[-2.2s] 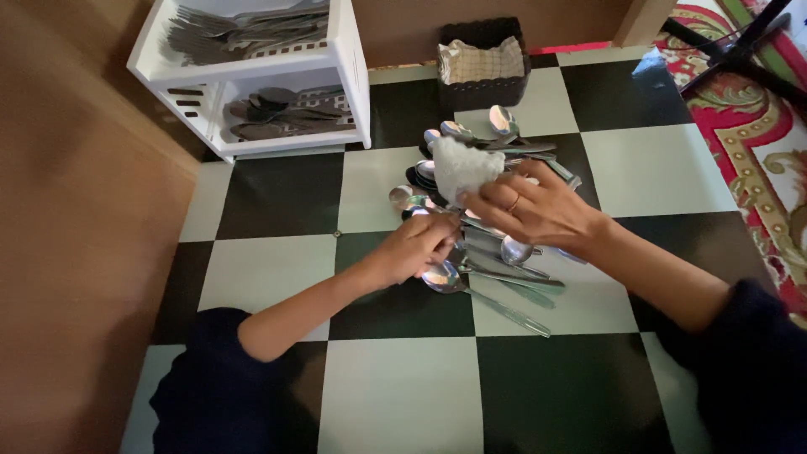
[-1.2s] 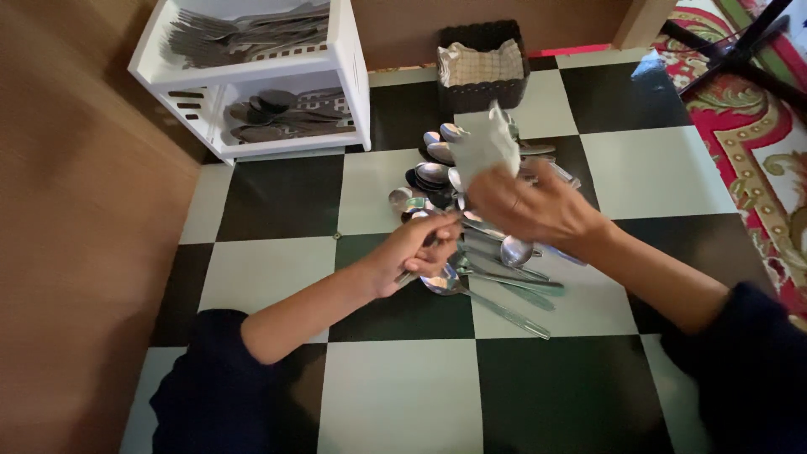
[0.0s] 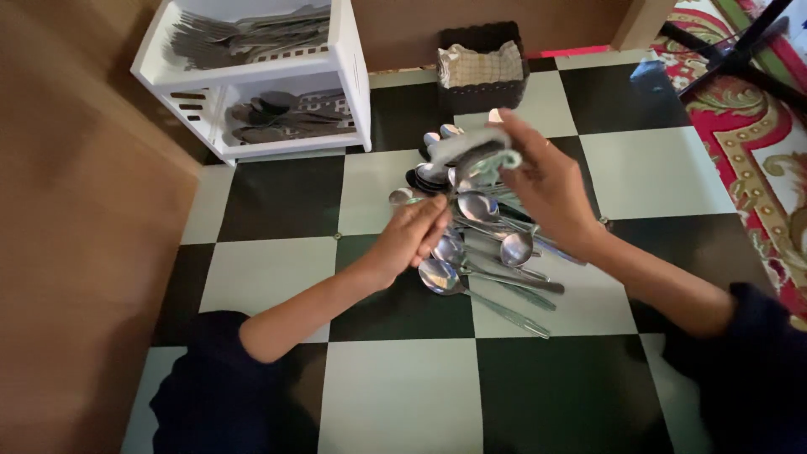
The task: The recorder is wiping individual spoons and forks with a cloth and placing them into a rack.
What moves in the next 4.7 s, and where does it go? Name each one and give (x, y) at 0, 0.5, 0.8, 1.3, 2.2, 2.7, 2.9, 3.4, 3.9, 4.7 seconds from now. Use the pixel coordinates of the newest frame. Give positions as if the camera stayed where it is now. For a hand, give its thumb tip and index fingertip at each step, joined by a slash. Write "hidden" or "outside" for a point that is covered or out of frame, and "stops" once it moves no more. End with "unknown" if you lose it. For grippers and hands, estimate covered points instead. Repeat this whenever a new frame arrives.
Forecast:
pale green cloth: (472, 149) (507, 187) (501, 154) (495, 172) (457, 161) (481, 188) (500, 189) (479, 198) (476, 222) (475, 291)
silver spoon: (451, 195) (452, 195) (453, 195) (448, 192) (448, 208) (462, 207) (463, 207) (480, 192) (486, 166) (409, 204)
left hand: (439, 198)/(439, 231) (445, 207)/(439, 209) (443, 207)/(439, 220) (442, 198)/(449, 223) (442, 208)/(442, 231) (452, 219)/(452, 220) (458, 221)/(460, 222) (462, 232)/(457, 253) (442, 220)/(435, 249) (396, 183)/(414, 189)
right hand: (503, 173)/(503, 113) (510, 159)/(500, 141) (500, 174)/(513, 145) (535, 138)/(507, 150) (477, 210)/(453, 182) (485, 192)/(475, 181) (517, 158)/(507, 167) (473, 204)/(464, 214) (482, 202)/(471, 216) (459, 258)/(460, 271)

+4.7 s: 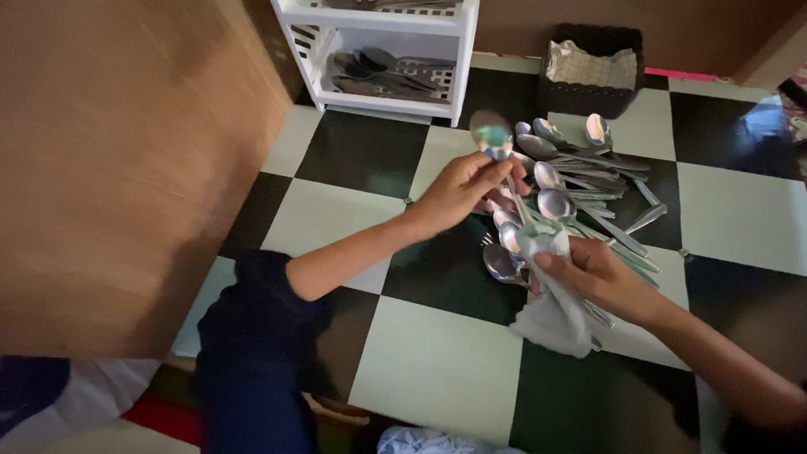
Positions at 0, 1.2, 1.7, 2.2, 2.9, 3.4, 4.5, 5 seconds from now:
pale green cloth: (550, 298) (567, 290) (568, 292) (572, 293) (629, 238) (618, 205) (632, 168) (588, 184)
silver spoon: (514, 192) (394, 70) (406, 72) (418, 75) hidden hidden hidden hidden
silver spoon: (576, 206) (576, 206) (576, 206) (576, 206) (613, 223) (594, 225) (543, 197) (536, 203)
left hand: (506, 167)/(519, 178) (383, 63)/(356, 35) (398, 63)/(375, 34) (440, 97)/(426, 83) (530, 200)/(530, 181) (563, 214)/(572, 214) (533, 210)/(541, 207) (531, 210)/(539, 204)
right hand: (545, 260)/(536, 273) (567, 254)/(563, 256) (565, 258)/(570, 264) (564, 259)/(569, 260) (612, 209)/(616, 178) (587, 182)/(600, 155) (554, 190)/(544, 164) (538, 204)/(533, 182)

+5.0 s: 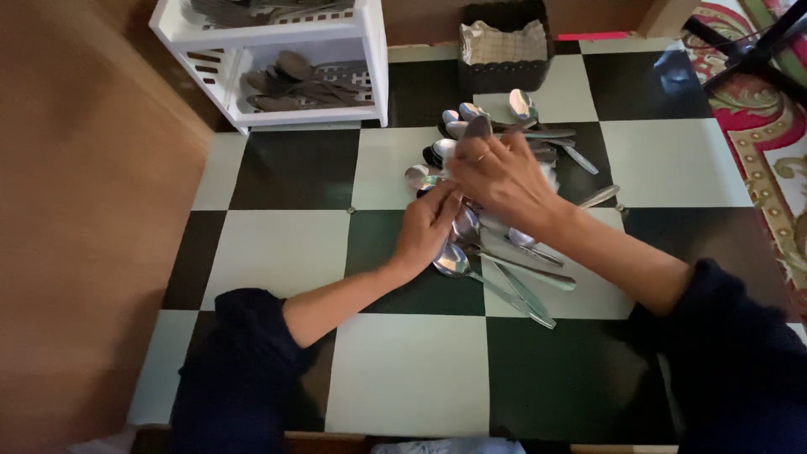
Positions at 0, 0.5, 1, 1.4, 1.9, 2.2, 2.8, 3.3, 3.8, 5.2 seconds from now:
pale green cloth: (502, 159) (473, 155) (477, 141) (534, 119) (499, 163) (501, 173) (515, 198) (520, 166) (534, 129) (495, 170)
silver spoon: (460, 187) (457, 183) (462, 179) (468, 174) (471, 176) (472, 177) (476, 185) (480, 184) (481, 187) (466, 197)
left hand: (458, 194)/(466, 186) (455, 194)/(466, 192) (460, 193)/(473, 184) (458, 191)/(466, 178) (463, 193)/(466, 178) (463, 197)/(469, 182) (472, 200)/(473, 187) (470, 200)/(474, 190) (471, 202)/(478, 192) (461, 211)/(460, 199)
right hand: (461, 187)/(451, 167) (473, 175)/(470, 162) (483, 162)/(476, 153) (538, 80)/(550, 73) (493, 138)/(490, 130) (497, 146)/(487, 128) (477, 168)/(485, 157) (502, 139)/(524, 121) (532, 118)/(538, 113) (507, 143)/(496, 151)

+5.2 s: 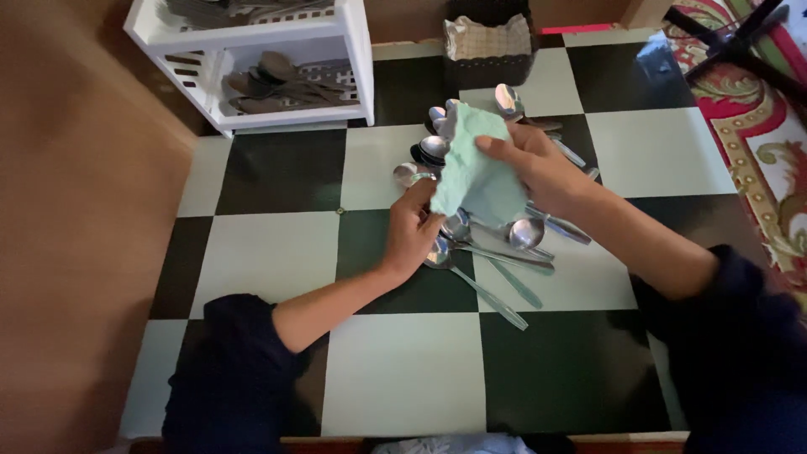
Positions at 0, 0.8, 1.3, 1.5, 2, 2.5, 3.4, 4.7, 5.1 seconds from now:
pale green cloth: (478, 168) (490, 156) (471, 160) (465, 168) (471, 167) (479, 158) (461, 184) (503, 193) (441, 163)
silver spoon: (451, 195) (468, 201) (463, 194) (464, 193) (466, 190) (470, 186) (487, 149) (422, 183) (445, 219)
left hand: (446, 209)/(445, 197) (475, 228)/(465, 204) (445, 222)/(442, 217) (445, 219)/(437, 227) (445, 217)/(444, 217) (456, 211)/(453, 218) (445, 227)/(446, 217) (417, 177)/(430, 197) (449, 203)/(447, 225)
right hand: (488, 140)/(479, 149) (502, 125)/(488, 144) (492, 142)/(491, 130) (474, 158)/(474, 138) (479, 157)/(474, 147) (488, 143)/(485, 134) (469, 167)/(460, 174) (513, 166)/(508, 183) (454, 202)/(446, 142)

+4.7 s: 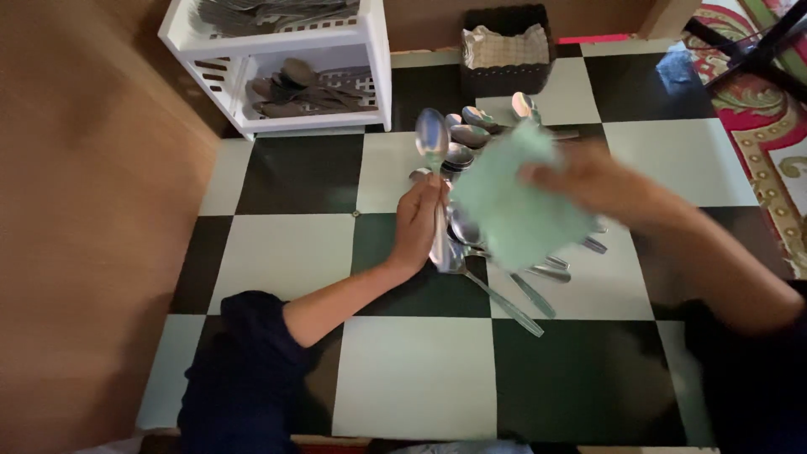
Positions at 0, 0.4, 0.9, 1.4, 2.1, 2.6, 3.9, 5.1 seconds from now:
pale green cloth: (520, 198) (458, 167) (469, 162) (509, 189) (496, 166) (484, 205) (506, 171) (490, 239)
silver spoon: (438, 187) (460, 223) (464, 230) (470, 231) (470, 224) (469, 220) (496, 180) (474, 169)
left hand: (433, 180)/(445, 201) (464, 207)/(461, 229) (474, 214)/(474, 222) (481, 223)/(471, 233) (479, 218)/(475, 227) (471, 216)/(464, 235) (477, 212)/(471, 223) (454, 173)/(468, 183)
right hand: (530, 171)/(524, 188) (470, 206)/(464, 147) (491, 187)/(464, 163) (505, 180)/(507, 163) (501, 159)/(496, 142) (480, 190)/(472, 185) (524, 139)/(516, 140) (483, 207)/(481, 223)

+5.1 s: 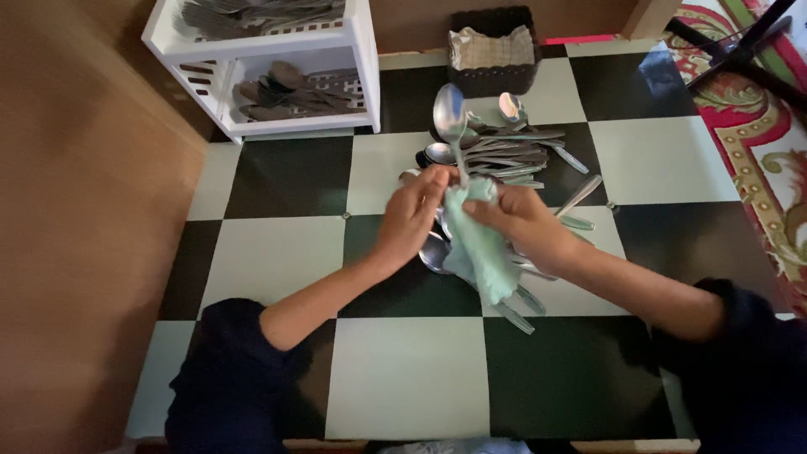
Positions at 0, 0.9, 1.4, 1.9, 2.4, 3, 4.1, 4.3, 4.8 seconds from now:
pale green cloth: (479, 240) (490, 172) (497, 186) (508, 197) (505, 188) (525, 172) (511, 218) (488, 214) (500, 213)
silver spoon: (463, 170) (453, 217) (462, 209) (469, 209) (473, 206) (472, 204) (472, 164) (439, 196) (425, 192)
left hand: (443, 175)/(457, 184) (458, 210)/(453, 221) (462, 210)/(456, 218) (464, 220)/(454, 211) (466, 230)/(462, 226) (463, 205)/(468, 229) (458, 204)/(446, 190) (441, 210)/(444, 201) (412, 173)/(415, 181)
right hand: (472, 209)/(470, 224) (483, 214)/(472, 188) (502, 157)/(496, 145) (492, 176)/(493, 173) (521, 145)/(526, 130) (524, 144)/(529, 150) (484, 205)/(491, 204) (480, 228)/(491, 199) (497, 231)/(515, 208)

